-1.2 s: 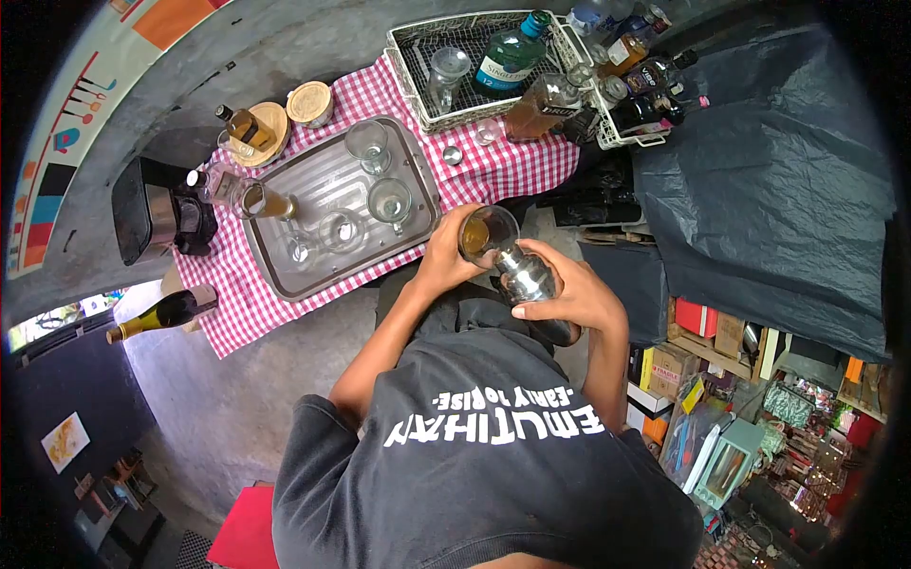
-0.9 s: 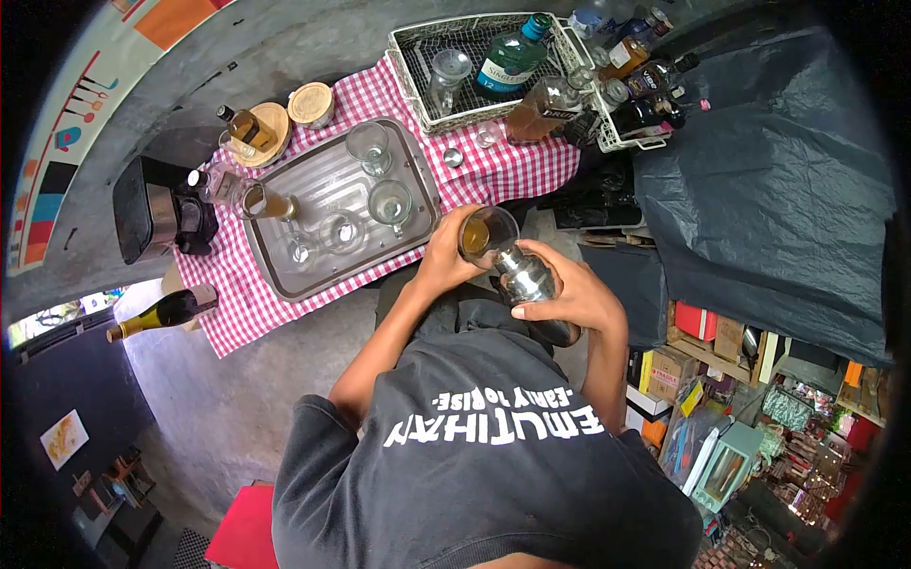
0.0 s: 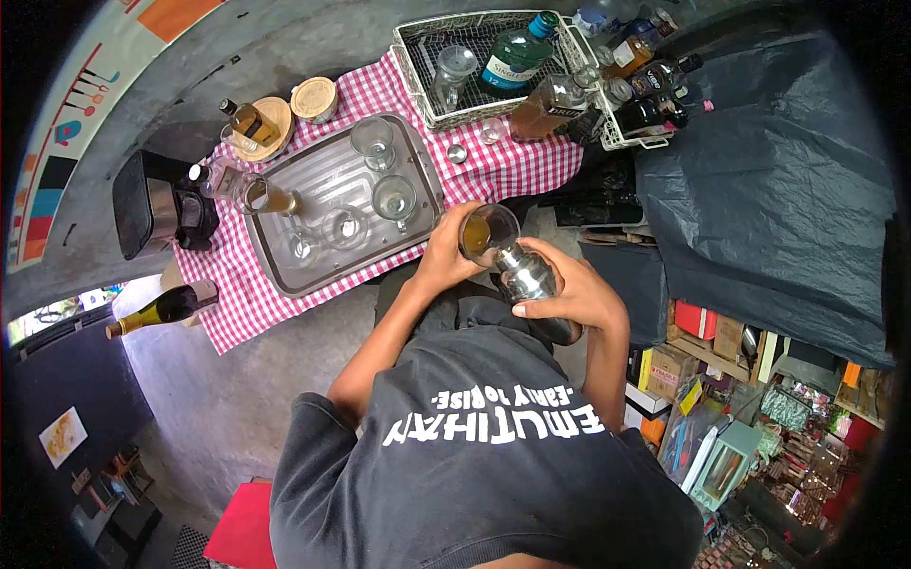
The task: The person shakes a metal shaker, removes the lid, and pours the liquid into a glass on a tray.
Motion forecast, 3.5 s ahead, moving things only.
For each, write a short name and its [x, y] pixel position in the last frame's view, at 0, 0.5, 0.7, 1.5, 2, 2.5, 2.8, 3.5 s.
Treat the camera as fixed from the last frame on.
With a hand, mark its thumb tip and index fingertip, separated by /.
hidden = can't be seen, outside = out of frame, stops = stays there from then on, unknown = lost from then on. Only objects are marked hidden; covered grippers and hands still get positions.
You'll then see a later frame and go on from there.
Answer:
metal cocktail shaker: [538, 290] [533, 292] [532, 293] [527, 289] [527, 289] [524, 289] [523, 288] [519, 295]
clear drinking glass: [487, 235] [483, 235] [482, 236] [479, 234] [476, 234] [474, 235] [472, 234] [464, 244]
left hand: [501, 256]/[479, 204] [497, 258]/[475, 206] [494, 257]/[474, 206] [493, 257]/[471, 205] [490, 255]/[470, 204] [488, 255]/[466, 206] [486, 255]/[465, 206] [479, 263]/[456, 214]
right hand: [522, 313]/[524, 247] [517, 314]/[521, 248] [516, 314]/[520, 249] [510, 310]/[515, 244] [509, 311]/[513, 243] [506, 311]/[510, 245] [507, 311]/[510, 246] [504, 317]/[502, 252]

